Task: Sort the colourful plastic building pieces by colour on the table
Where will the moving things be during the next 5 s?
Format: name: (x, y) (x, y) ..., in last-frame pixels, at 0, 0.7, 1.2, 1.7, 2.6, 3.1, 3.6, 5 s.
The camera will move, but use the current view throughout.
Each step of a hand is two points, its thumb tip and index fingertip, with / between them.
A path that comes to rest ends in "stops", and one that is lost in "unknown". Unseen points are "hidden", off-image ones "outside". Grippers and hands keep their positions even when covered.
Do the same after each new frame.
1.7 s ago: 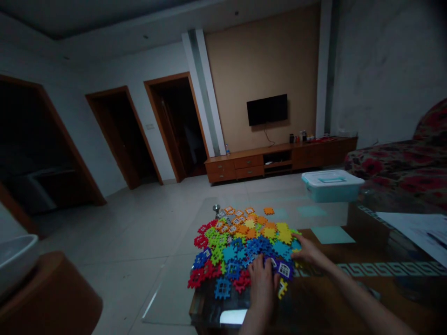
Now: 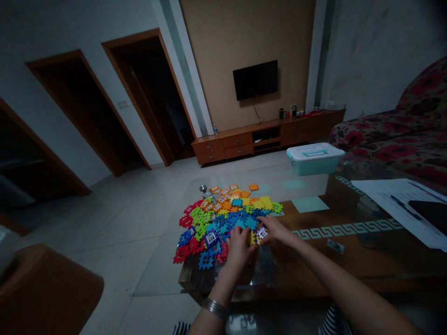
purple window piece: (263, 234) (242, 221) (250, 224) (250, 222) (313, 223) (313, 222) (323, 221) (328, 233)
purple window piece: (211, 238) (210, 240) (210, 242) (208, 236) (293, 239) (294, 240) (298, 233) (312, 237)
purple window piece: hidden (235, 231) (235, 231) (235, 231) (235, 231) (235, 231) (235, 231) (247, 229)
left hand: (254, 247)/(251, 231) (212, 231)/(207, 222) (210, 254)/(208, 239) (206, 240)/(208, 238) (286, 243)/(292, 241) (287, 252)/(294, 241) (295, 241)/(297, 233) (235, 238)/(234, 224)
right hand: (263, 243)/(255, 219) (245, 223)/(239, 212) (252, 231)/(246, 215) (248, 231)/(241, 217) (314, 230)/(300, 212) (318, 232)/(302, 215) (328, 230)/(313, 217) (250, 235)/(247, 224)

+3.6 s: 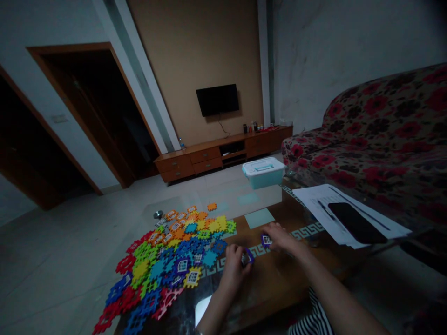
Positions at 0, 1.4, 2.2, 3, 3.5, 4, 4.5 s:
purple window piece: (267, 240) (259, 273) stops
purple window piece: (248, 257) (258, 259) (258, 259) hidden hidden hidden hidden
purple window piece: (182, 266) (197, 264) (200, 254) (270, 247) (271, 257) (273, 266) (274, 270)
purple window piece: hidden hidden (182, 259) (260, 252) hidden hidden hidden
left hand: (245, 267)/(247, 256) (184, 278)/(185, 260) (181, 264)/(181, 244) (260, 264)/(264, 246) (265, 274)/(265, 243) (274, 286)/(270, 253) (277, 293)/(270, 256)
right hand: (274, 247)/(263, 235) (201, 270)/(199, 256) (203, 259)/(197, 256) (273, 241)/(266, 234) (280, 265)/(261, 247) (287, 272)/(264, 251) (288, 276)/(263, 251)

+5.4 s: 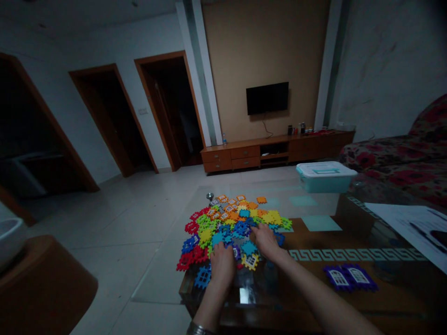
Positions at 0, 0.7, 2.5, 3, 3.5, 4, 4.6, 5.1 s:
purple window piece: hidden hidden hidden hidden (255, 251) (253, 247) (286, 230) (318, 249)
left hand: (232, 258)/(232, 252) (235, 261)/(233, 247) (225, 237)/(231, 233) (247, 239)/(256, 226) (250, 256)/(247, 245) (252, 259)/(252, 246) (237, 247)/(241, 233) (205, 233)/(197, 229)
right hand: (256, 235)/(252, 234) (243, 237)/(245, 225) (335, 240)/(323, 230) (311, 240)/(302, 234) (281, 252)/(273, 249) (257, 259)/(249, 243) (289, 230)/(280, 226) (321, 248)/(313, 242)

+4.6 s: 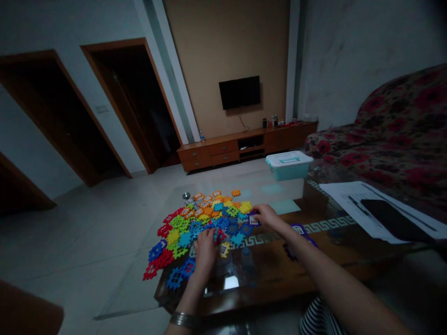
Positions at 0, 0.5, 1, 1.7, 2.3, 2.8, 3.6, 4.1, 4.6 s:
purple window piece: (254, 220) (281, 232) (282, 235) (282, 235) (282, 235) (282, 235) (292, 240) hidden hidden
purple window piece: hidden (163, 243) (167, 238) (173, 231) (290, 205) (310, 218) (309, 238) (296, 227) hidden
left hand: (209, 244)/(215, 230) (177, 236)/(169, 233) unknown
right hand: (256, 220)/(249, 217) (283, 231)/(277, 227) (227, 238)/(221, 235) (178, 231)/(178, 233) (292, 206)/(288, 206) (319, 227)/(308, 217) (318, 247)/(301, 232) (295, 226)/(297, 222) (290, 232)/(287, 219)

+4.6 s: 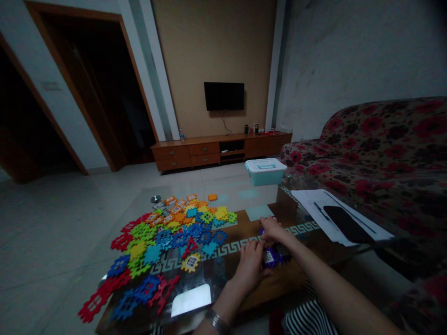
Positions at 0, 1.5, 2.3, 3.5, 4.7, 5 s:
blue lattice piece: hidden (220, 240) (214, 237) (262, 225) (272, 237) (272, 237)
blue lattice piece: hidden hidden hidden (236, 229) (259, 240) (259, 240)
left hand: (272, 276)/(267, 244) (270, 274)/(260, 236) (205, 243)/(208, 240) (234, 230)/(234, 223) (195, 232)/(196, 223) (193, 237)/(191, 230)
right hand: (264, 240)/(261, 226) (270, 247)/(271, 247) (219, 251)/(215, 241) (257, 223)/(257, 221) (215, 236)/(206, 235) (210, 238)/(206, 240)

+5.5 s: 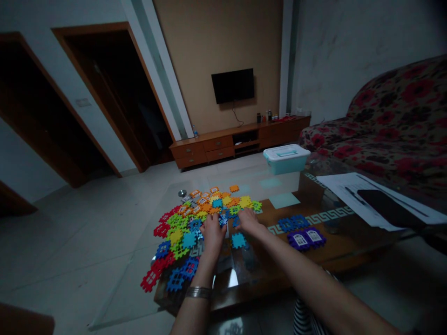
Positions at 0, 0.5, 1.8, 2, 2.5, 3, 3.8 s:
blue lattice piece: (235, 221) (264, 206) (301, 220) (301, 221) (301, 223) (301, 223) hidden
blue lattice piece: (223, 221) (244, 211) (288, 222) (288, 225) (288, 225) (288, 225) hidden
blue lattice piece: hidden hidden hidden hidden hidden (236, 226) (256, 209)
blue lattice piece: hidden hidden (198, 224) (198, 224) (200, 224) (203, 225) (228, 210)
left hand: (223, 226)/(220, 218) (244, 216)/(243, 207) (288, 226)/(287, 216) (259, 214)/(258, 205) (203, 226)/(201, 215) (203, 228)/(199, 218) (231, 214)/(225, 203)
right hand: (237, 230)/(239, 219) (262, 203)/(259, 202) (288, 218)/(285, 216) (277, 210)/(272, 206) (233, 226)/(226, 226) (236, 233)/(235, 223) (258, 206)/(255, 199)

